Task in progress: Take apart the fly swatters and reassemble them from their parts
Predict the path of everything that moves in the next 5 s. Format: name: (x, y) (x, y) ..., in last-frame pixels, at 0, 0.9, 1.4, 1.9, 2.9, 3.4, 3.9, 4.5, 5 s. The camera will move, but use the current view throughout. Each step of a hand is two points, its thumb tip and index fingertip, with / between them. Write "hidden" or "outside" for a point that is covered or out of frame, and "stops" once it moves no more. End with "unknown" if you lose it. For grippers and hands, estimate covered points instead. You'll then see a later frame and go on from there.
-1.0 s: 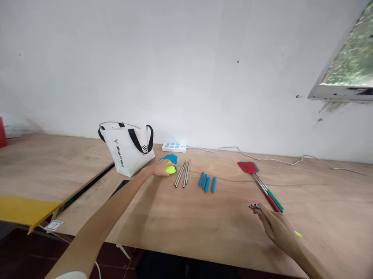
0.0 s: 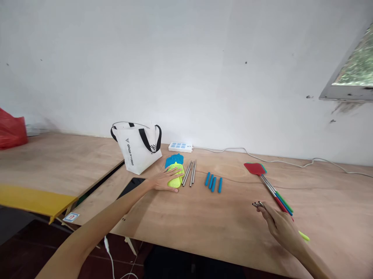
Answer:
bunch of steel rods: (260, 206) (217, 171) (215, 176) (199, 179) (203, 181) (205, 184) (202, 186) (208, 180) (191, 175)
bunch of yellow handle grips: (304, 236) (209, 194) (211, 208) (207, 211) (205, 215) (205, 217) (203, 223) (211, 212) (227, 202)
left hand: (177, 192)/(184, 174) (186, 177)/(188, 170) (217, 195)/(220, 198) (212, 200)/(213, 198) (213, 182)/(213, 177) (212, 178)/(216, 182) (205, 170)/(204, 182) (209, 165)/(211, 166) (192, 154)/(194, 163)
right hand: (261, 210)/(257, 208) (216, 163)/(214, 166) (216, 176)/(210, 176) (207, 210)/(200, 213) (205, 209)/(198, 212) (204, 209)/(200, 212) (201, 208)/(199, 215) (209, 207)/(208, 215) (224, 197)/(219, 203)

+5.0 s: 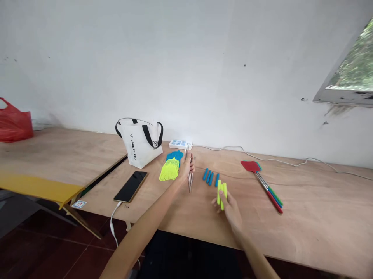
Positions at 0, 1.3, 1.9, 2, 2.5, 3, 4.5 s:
stack of yellow swatter heads: (170, 170) (170, 170) (172, 165) (173, 165) (174, 165) (176, 162) (176, 160)
bunch of steel rods: (189, 169) (197, 168) stops
bunch of yellow handle grips: (222, 195) (222, 178) stops
left hand: (191, 150)/(193, 159) (197, 168)/(197, 164) (181, 172)/(179, 164) (181, 168)/(179, 162) (183, 162)/(173, 156) (183, 159)/(175, 154) (181, 163)/(173, 157)
right hand: (219, 190)/(215, 196) (222, 179)/(222, 174) (217, 178)/(216, 174) (218, 178)/(216, 174) (218, 178)/(216, 174) (217, 179)/(216, 173) (224, 176)/(221, 172)

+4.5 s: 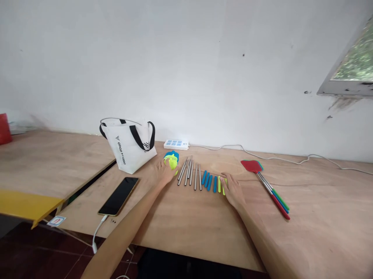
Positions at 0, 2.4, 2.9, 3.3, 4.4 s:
stack of yellow swatter heads: (171, 163) (165, 166) (157, 174) stops
red, blue and green swatter heads: (252, 166) (269, 167) (216, 153) (185, 172) (186, 232)
bunch of steel rods: (265, 182) (276, 184) (225, 183) (205, 211) (221, 215)
red, blue and green handle grips: (281, 204) (287, 211) (242, 228) (227, 261) (249, 212)
left hand: (177, 165)/(168, 159) (173, 169)/(173, 163) (204, 185)/(200, 169) (203, 191)/(171, 156) (156, 215)/(197, 195)
right hand: (224, 179)/(221, 175) (271, 188)/(271, 186) (225, 192)/(222, 185) (207, 220)/(199, 209) (216, 214)/(204, 215)

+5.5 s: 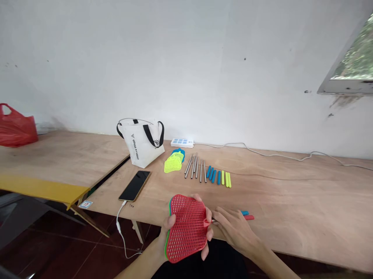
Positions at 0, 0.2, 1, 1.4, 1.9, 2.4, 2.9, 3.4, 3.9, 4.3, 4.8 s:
red, blue and green swatter heads: (187, 228) (185, 233) (176, 178) (174, 168) (173, 173) stops
bunch of steel rods: (219, 221) (217, 226) (308, 188) (279, 196) (275, 201) (259, 177) (212, 166) (212, 174) (196, 184) (199, 187) (174, 165)
red, blue and green handle grips: (247, 216) (247, 219) (309, 233) (336, 239) (326, 229) (252, 206) (209, 193) (206, 197) (201, 205) (205, 216) (178, 268)
right hand: (213, 221)/(210, 223) (216, 225)/(213, 234) (306, 193)/(302, 195) (284, 202)/(279, 200) (281, 210)/(274, 205) (257, 171)/(250, 177) (215, 180)/(210, 179) (207, 190)/(202, 182) (197, 198)/(194, 201) (201, 204)/(198, 212) (168, 278)/(173, 277)

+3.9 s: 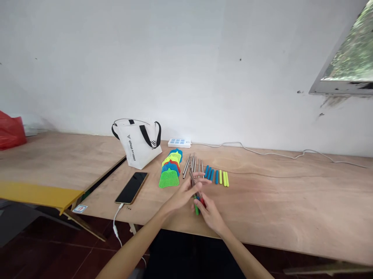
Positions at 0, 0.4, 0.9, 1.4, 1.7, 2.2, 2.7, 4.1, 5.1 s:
bunch of steel rods: (194, 184) (197, 187) (172, 166) (197, 173) (199, 172) (200, 172) (196, 163) stops
red, blue and green handle grips: (199, 205) (204, 216) (178, 270) (236, 180) (234, 179) (228, 178) stops
left hand: (201, 185)/(202, 178) (199, 174)/(204, 180) (167, 146)/(168, 157) (200, 157)/(203, 164) (204, 158)/(204, 159) (202, 161)/(201, 158) (210, 178)/(208, 168) (206, 180)/(204, 176) (205, 178)/(204, 176)
right hand: (195, 199)/(193, 201) (199, 205)/(196, 212) outside (234, 170)/(233, 178) (232, 172)/(233, 169) (225, 174)/(223, 171) (228, 168)/(225, 166) (234, 183)/(232, 175) (229, 181)/(226, 179)

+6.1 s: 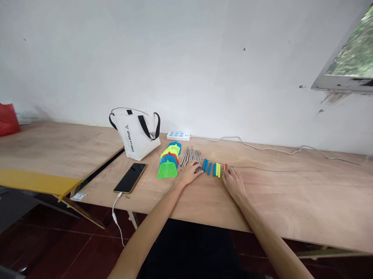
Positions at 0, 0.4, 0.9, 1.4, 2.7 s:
left hand: (203, 171)/(202, 168) (203, 171)/(202, 169) (195, 161)/(189, 155) (199, 165)/(191, 160) (197, 172)/(193, 161)
right hand: (224, 174)/(223, 174) (222, 175)/(220, 174) (221, 173)/(225, 165) (213, 174)/(215, 163) (211, 166)/(210, 157)

